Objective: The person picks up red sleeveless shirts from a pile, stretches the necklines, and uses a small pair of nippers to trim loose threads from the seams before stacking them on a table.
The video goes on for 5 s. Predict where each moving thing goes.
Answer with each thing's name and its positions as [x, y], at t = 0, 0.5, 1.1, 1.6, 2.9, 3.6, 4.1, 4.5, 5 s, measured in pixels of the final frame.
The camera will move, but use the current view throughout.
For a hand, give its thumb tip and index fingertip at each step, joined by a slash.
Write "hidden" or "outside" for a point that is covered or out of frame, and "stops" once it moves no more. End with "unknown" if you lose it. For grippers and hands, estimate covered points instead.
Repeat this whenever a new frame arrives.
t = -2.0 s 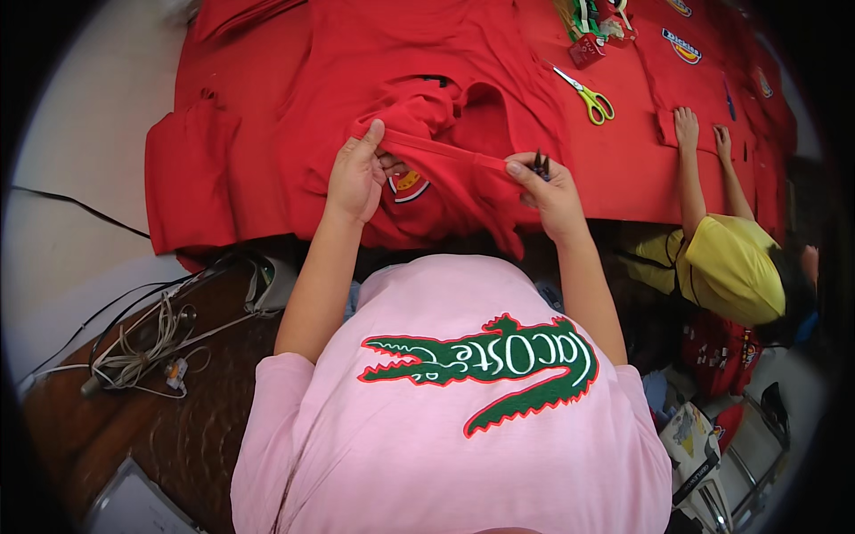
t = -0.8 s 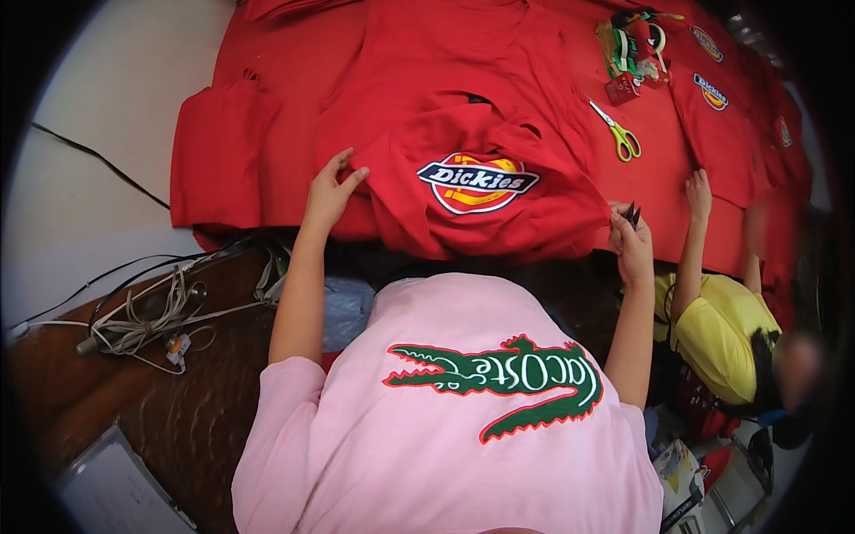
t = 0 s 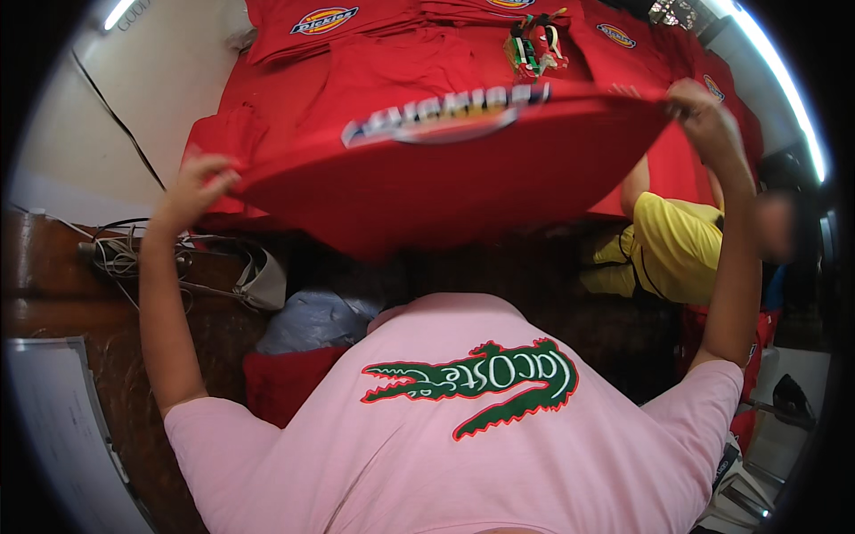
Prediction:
red sleeveless Dickies shirt: [441, 160] [417, 321] [425, 156] [417, 119] [403, 135] [394, 114] [393, 99] [396, 110] [396, 110]
small blue thread nippers: hidden hidden [640, 72] hidden hidden [406, 151] [418, 114] [460, 133] hidden
left hand: [233, 174]/[236, 167] [339, 347]/[323, 356] [213, 116]/[222, 113] [312, 167]/[306, 157] [316, 220]/[313, 221] [351, 154]/[357, 157] [384, 128]/[389, 120] [381, 132]/[380, 141] [300, 185]/[303, 188]
right hand: [669, 107]/[670, 97] [570, 338]/[578, 346] [610, 72]/[620, 69] [546, 148]/[547, 132] [536, 193]/[548, 205] [398, 171]/[395, 140] [407, 131]/[405, 129] [450, 139]/[451, 134] [549, 148]/[558, 144]

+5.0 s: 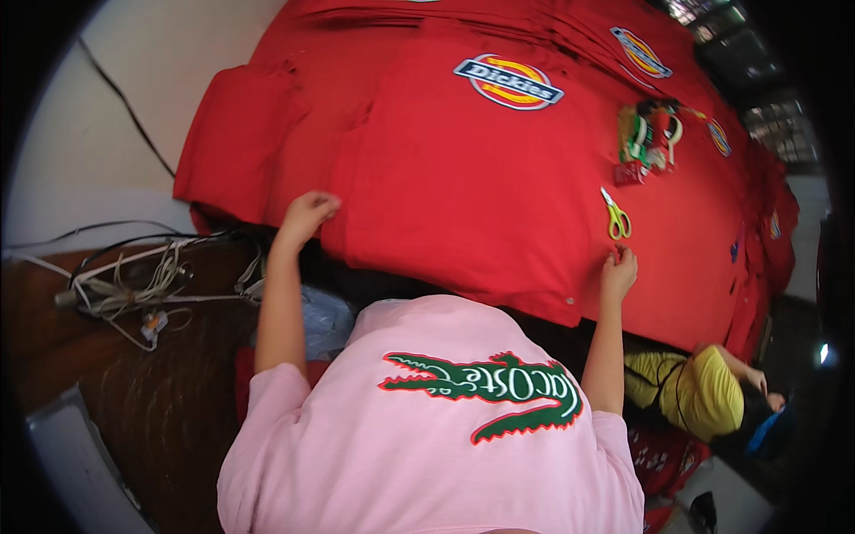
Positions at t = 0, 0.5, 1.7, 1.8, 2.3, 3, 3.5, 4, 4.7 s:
red sleeveless Dickies shirt: [474, 167] [479, 179] [476, 191] [483, 191] [484, 201] [491, 191] [498, 187] [520, 242] [621, 132]
left hand: [335, 201]/[337, 201] [374, 153]/[366, 158] [358, 198]/[352, 208] [352, 200]/[348, 208] [322, 253]/[319, 261] [315, 186]/[317, 192] [360, 162]/[349, 163] [297, 222]/[308, 218] [193, 31]/[216, 26]
right hand: [610, 247]/[620, 245] [596, 204]/[601, 217] [599, 250]/[603, 254] [599, 258]/[605, 254] [547, 338]/[553, 335] [584, 271]/[592, 278] [589, 243]/[591, 246] [631, 302]/[627, 285] [762, 226]/[770, 221]

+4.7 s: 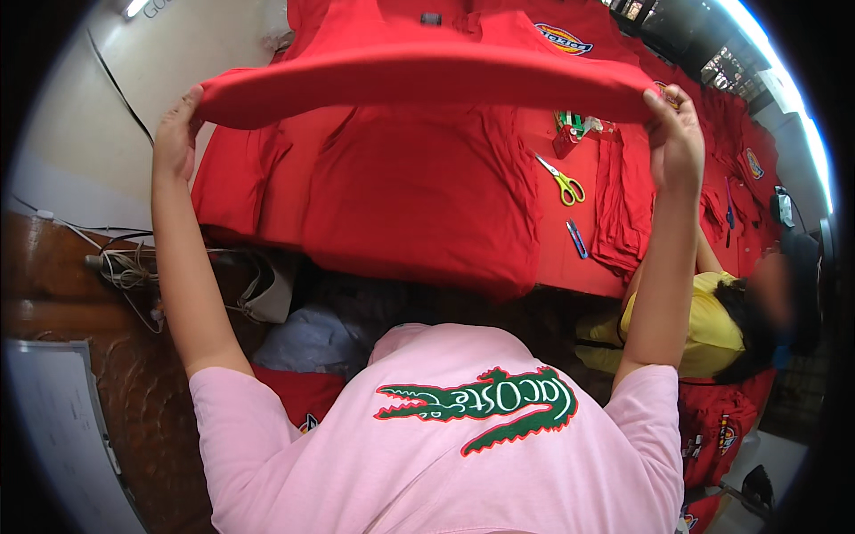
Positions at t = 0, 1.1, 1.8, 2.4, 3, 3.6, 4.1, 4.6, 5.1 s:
red sleeveless Dickies shirt: [427, 69] [428, 194] [429, 189] [427, 191] [417, 191] [417, 207] [421, 207] [424, 219] [423, 191]
left hand: [196, 89]/[209, 86] [404, 190]/[401, 162] [369, 117]/[361, 106] [357, 109]/[355, 112] [335, 165]/[332, 160] [376, 214]/[383, 199] [381, 198]/[369, 167] [341, 207]/[346, 227] [310, 176]/[307, 171]
right hand: [653, 94]/[665, 88] [460, 194]/[474, 162] [526, 113]/[529, 111] [512, 116]/[515, 124] [517, 173]/[517, 167] [481, 193]/[477, 169] [469, 196]/[486, 168] [511, 232]/[514, 242] [544, 188]/[553, 184]

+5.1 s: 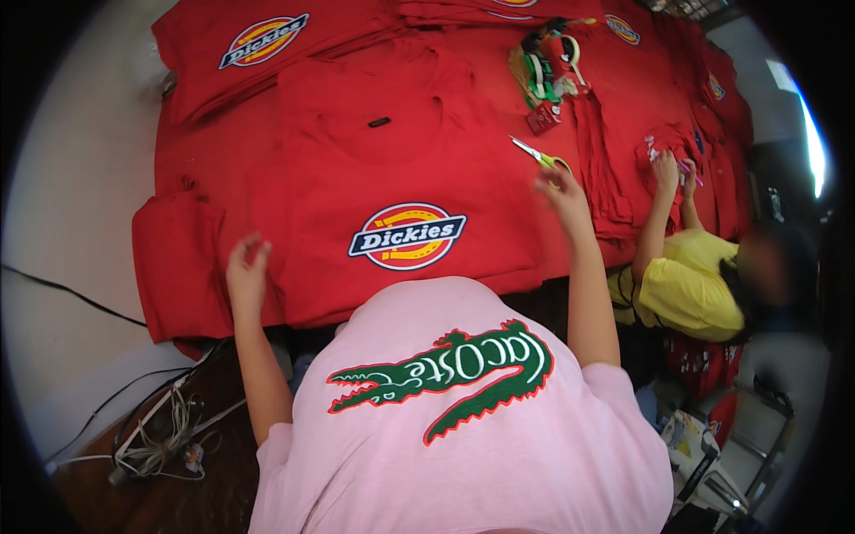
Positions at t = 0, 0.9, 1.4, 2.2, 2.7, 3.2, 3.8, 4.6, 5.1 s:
red sleeveless Dickies shirt: [401, 214] [391, 255] hidden [234, 89] stops
red sleeveless Dickies shirt: [367, 73] [367, 73] [367, 73] [367, 73] [367, 73] [422, 123] [356, 187] [379, 178] [371, 191]
small blue thread nippers: [571, 225] [571, 225] [571, 225] [568, 221] [566, 219] [567, 226] [457, 190] [561, 162] [605, 164]
left hand: [265, 243]/[257, 235] [154, 349]/[164, 308] unknown
right hand: [539, 183]/[544, 172] [673, 197]/[667, 155] unknown

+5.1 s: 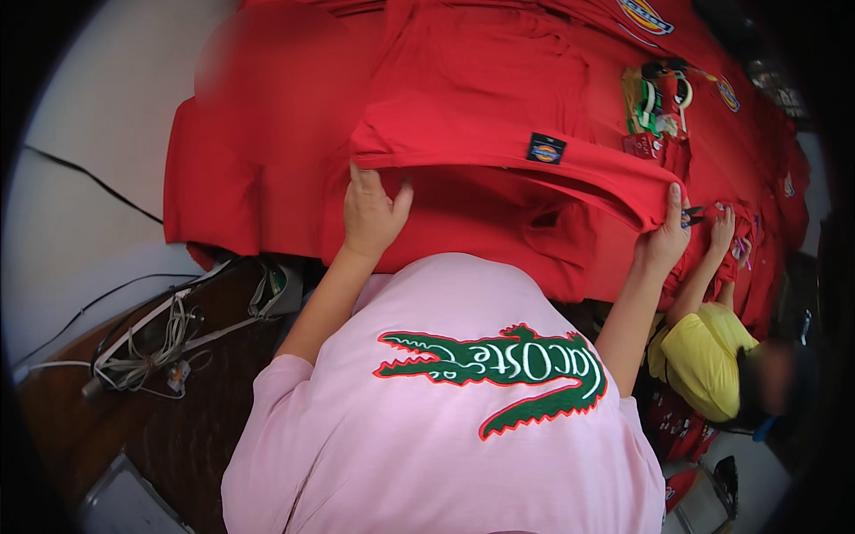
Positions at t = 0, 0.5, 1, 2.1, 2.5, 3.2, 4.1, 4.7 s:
red sleeveless Dickies shirt: [501, 160] [490, 143] [479, 140] [460, 184] [456, 175] [470, 227] [466, 111] [466, 87]
small blue thread nippers: [691, 216] [668, 197] [495, 201] [503, 189] [574, 188] [659, 275] [614, 236] [611, 236]
left hand: [408, 181]/[376, 146] [441, 240]/[454, 222] [362, 167]/[363, 156] [418, 204]/[410, 196] [332, 161]/[330, 155] [302, 214]/[313, 182] [320, 166]/[319, 139] [300, 124]/[303, 117]
right hand: [674, 190]/[674, 183] [661, 185]/[655, 176] [475, 203]/[479, 179] [483, 184]/[495, 200] [560, 183]/[548, 177] [640, 262]/[644, 257] [604, 231]/[619, 220] [630, 178]/[626, 166]

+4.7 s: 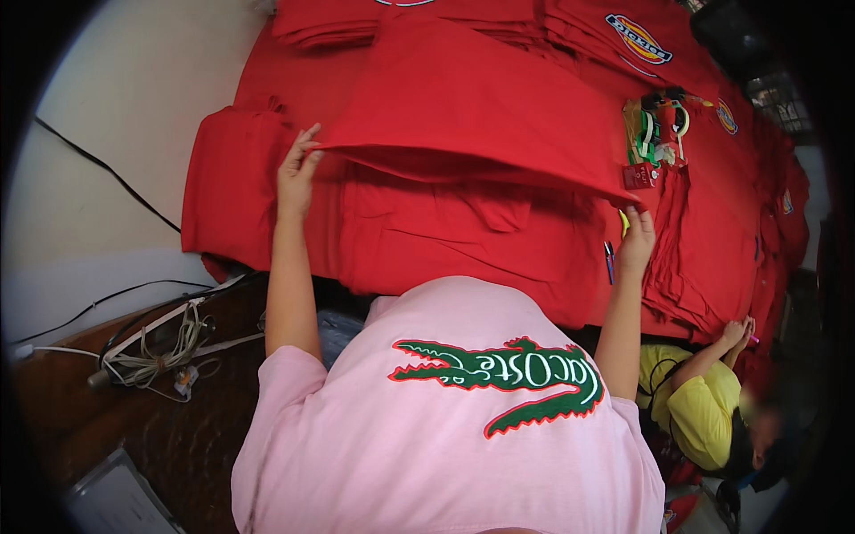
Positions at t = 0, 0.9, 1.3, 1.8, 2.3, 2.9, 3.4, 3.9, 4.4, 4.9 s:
red sleeveless Dickies shirt: [474, 120] [476, 161] [473, 166] [469, 166] [477, 144] [502, 157] [486, 166] [444, 194] [372, 169] [598, 245]
left hand: [317, 150]/[320, 143] [443, 198]/[449, 178] [444, 209]/[446, 192] [463, 208]/[459, 207] [489, 209]/[484, 197] [499, 168]/[497, 134] [482, 116]/[521, 117] [453, 211]/[461, 182] [433, 192]/[469, 155] [278, 202]/[255, 167]
right hand: [628, 207]/[625, 195] [509, 223]/[506, 194] [548, 217]/[557, 193] [539, 194]/[546, 175] [519, 173]/[524, 165] [536, 157]/[525, 147] [526, 167]/[569, 107] [560, 183]/[483, 152] [572, 243]/[563, 229] [759, 366]/[783, 346]

